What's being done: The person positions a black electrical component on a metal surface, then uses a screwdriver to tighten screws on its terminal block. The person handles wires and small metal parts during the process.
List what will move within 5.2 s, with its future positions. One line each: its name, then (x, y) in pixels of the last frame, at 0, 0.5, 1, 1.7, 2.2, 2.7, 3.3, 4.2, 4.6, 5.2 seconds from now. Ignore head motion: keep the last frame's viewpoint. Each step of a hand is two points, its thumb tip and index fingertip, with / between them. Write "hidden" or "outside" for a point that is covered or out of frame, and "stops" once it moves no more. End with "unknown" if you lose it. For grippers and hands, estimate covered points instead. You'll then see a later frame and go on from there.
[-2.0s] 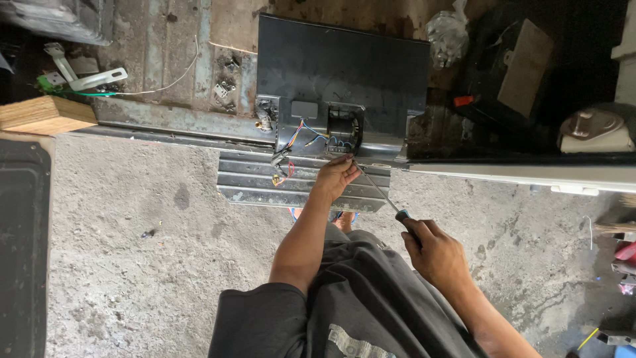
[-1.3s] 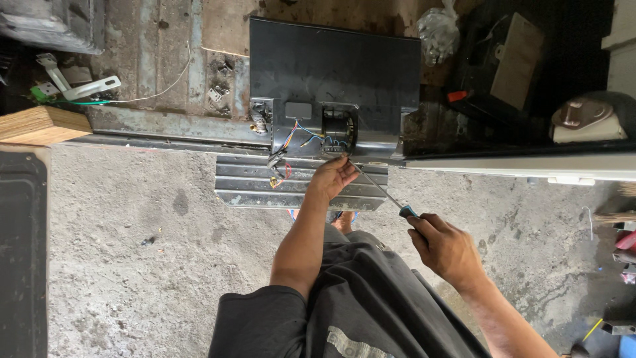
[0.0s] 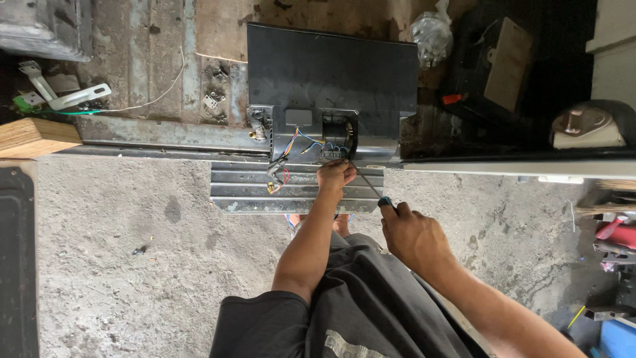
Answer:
long screwdriver with blue and black handle: (378, 194) (365, 169) (370, 149) (373, 137) (371, 142) (370, 147) (373, 154) (373, 151) (370, 146) (363, 149)
left hand: (349, 157)/(350, 158) (352, 162)/(349, 157) (375, 149)/(371, 132) (366, 141)/(362, 122) (356, 138)/(350, 119) (361, 144)/(351, 124) (360, 138)/(358, 134) (364, 144)/(361, 135) (364, 142)/(360, 135) (358, 135)/(348, 134)
right hand: (386, 221)/(389, 208) (395, 179)/(393, 177) (378, 161)/(374, 127) (391, 145)/(387, 128) (373, 140)/(365, 127) (375, 153)/(380, 130) (382, 164)/(382, 140) (376, 156)/(390, 139) (382, 139)/(388, 135) (379, 148)/(371, 138)

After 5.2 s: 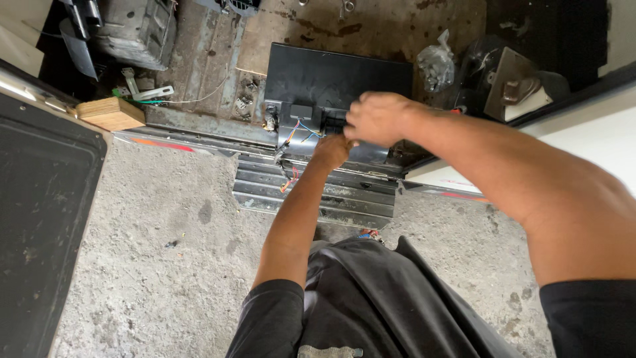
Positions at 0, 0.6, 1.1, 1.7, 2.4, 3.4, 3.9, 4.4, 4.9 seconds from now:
long screwdriver with blue and black handle: (353, 140) (356, 134) (363, 131) (357, 137) (353, 130) (354, 137) (355, 140) (355, 132) (361, 133)
left hand: (360, 140)/(353, 142) (363, 142)/(357, 143) (363, 141)/(361, 140) (360, 146)/(357, 142) (357, 140)/(349, 143) (357, 151)/(344, 155) (361, 146)/(354, 149) (360, 139)/(356, 135) (360, 143)/(355, 144)
right hand: (366, 139)/(361, 131) (353, 127)/(366, 124) (364, 119)/(380, 118) (376, 140)/(375, 137) (361, 120)/(362, 121) (359, 135)/(361, 131) (359, 132)/(364, 126) (362, 117)/(369, 115) (371, 128)/(377, 135)

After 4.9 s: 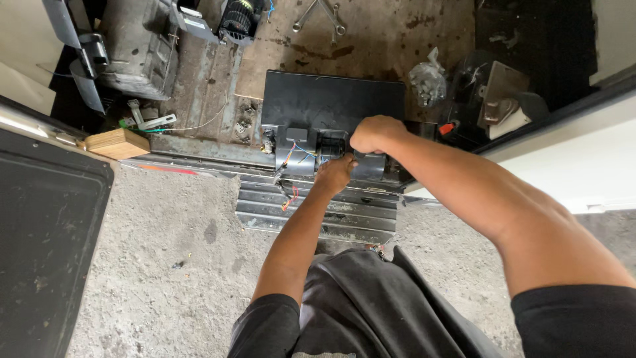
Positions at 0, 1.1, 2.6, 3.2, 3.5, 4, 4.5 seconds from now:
long screwdriver with blue and black handle: (355, 153) (345, 152) (348, 162) (339, 161) (346, 158) (361, 178) (376, 199)
small metal mounting bracket: (241, 127) (241, 127) (241, 127) (241, 127) (241, 127) (239, 134) (236, 142)
left hand: (357, 161)/(352, 162) (348, 161)/(343, 163) (354, 171)/(355, 169) (342, 171)/(343, 163) (274, 155)/(272, 152) (253, 142)/(242, 129) (253, 152)/(249, 141)
right hand: (365, 147)/(371, 154) (351, 141)/(349, 139) (365, 176)/(365, 170) (354, 164)/(356, 162) (367, 169)/(362, 160) (357, 171)/(358, 174) (381, 207)/(394, 207)

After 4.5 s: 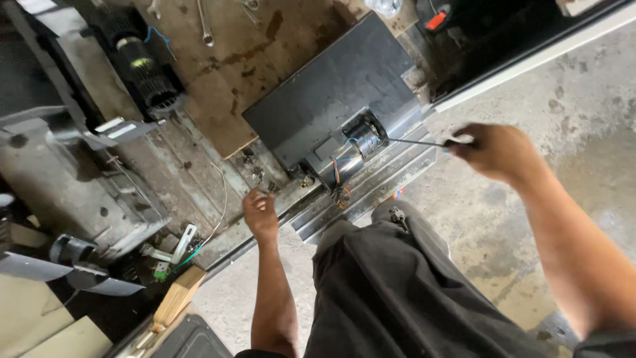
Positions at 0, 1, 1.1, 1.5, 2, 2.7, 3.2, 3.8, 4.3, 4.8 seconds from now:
long screwdriver with blue and black handle: (435, 145) (431, 182) (421, 182) (393, 167) (385, 157) (384, 158) (383, 161) (387, 159) (386, 159) (424, 190)
small metal mounting bracket: (260, 202) (435, 209) (424, 208) (399, 187) (372, 165) (368, 162) (367, 160) (370, 158) (371, 157) (371, 153)
left hand: (275, 193)/(261, 187) (419, 217)/(422, 197) (405, 216)/(407, 195) (360, 172)/(367, 158) (359, 155)/(369, 142) (361, 155)/(370, 144) (360, 156)/(369, 146) (360, 156)/(368, 147) (360, 155)/(369, 146) (369, 155)/(368, 148)
right hand: (452, 150)/(456, 139) (426, 213)/(421, 214) (414, 211)/(411, 212) (378, 186)/(379, 190) (366, 161)/(364, 164) (364, 162)/(363, 163) (361, 163)/(361, 163) (365, 163)/(365, 162) (366, 159)/(364, 159) (401, 196)/(403, 192)

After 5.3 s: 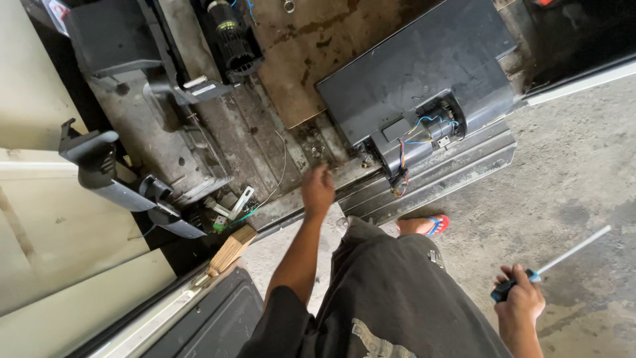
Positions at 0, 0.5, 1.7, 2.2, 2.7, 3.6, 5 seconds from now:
long screwdriver with blue and black handle: (550, 266) (539, 247) (494, 251) (523, 265) (531, 244) (538, 212) (521, 199)
left hand: (332, 170)/(330, 162) (313, 127)/(307, 118) (445, 183)/(449, 180) (468, 195)/(471, 195) (486, 176)/(491, 178) (458, 144)/(458, 135) (450, 139)/(455, 136)
right hand: (518, 265)/(518, 266) (509, 259)/(509, 255) (505, 280)/(511, 256) (534, 295)/(541, 269) (545, 276)/(543, 262) (548, 245)/(549, 226) (535, 223)/(537, 205)

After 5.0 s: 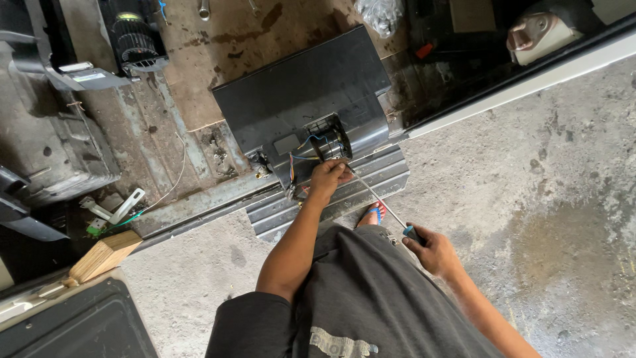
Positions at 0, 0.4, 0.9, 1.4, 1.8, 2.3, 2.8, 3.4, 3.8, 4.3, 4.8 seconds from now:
long screwdriver with blue and black handle: (396, 218) (399, 217) (388, 203) (388, 202) (388, 201) (384, 175) (389, 173) (429, 187) (438, 174) (429, 178) (422, 179)
left hand: (344, 160)/(350, 158) (346, 164)/(351, 161) (366, 174)/(369, 175) (345, 171)/(338, 160) (353, 174)/(344, 160) (357, 166)/(348, 155) (353, 166)/(349, 159) (331, 164)/(326, 159) (322, 163)/(321, 161) (326, 162)/(325, 163) (331, 158)/(327, 159)
right hand: (404, 239)/(409, 224) (407, 237)/(412, 220) (396, 220)/(403, 202) (397, 221)/(407, 201) (397, 219)/(407, 200) (403, 182)/(402, 166) (408, 184)/(407, 164) (450, 195)/(440, 176) (460, 184)/(450, 165) (450, 191)/(444, 171) (438, 194)/(436, 173)

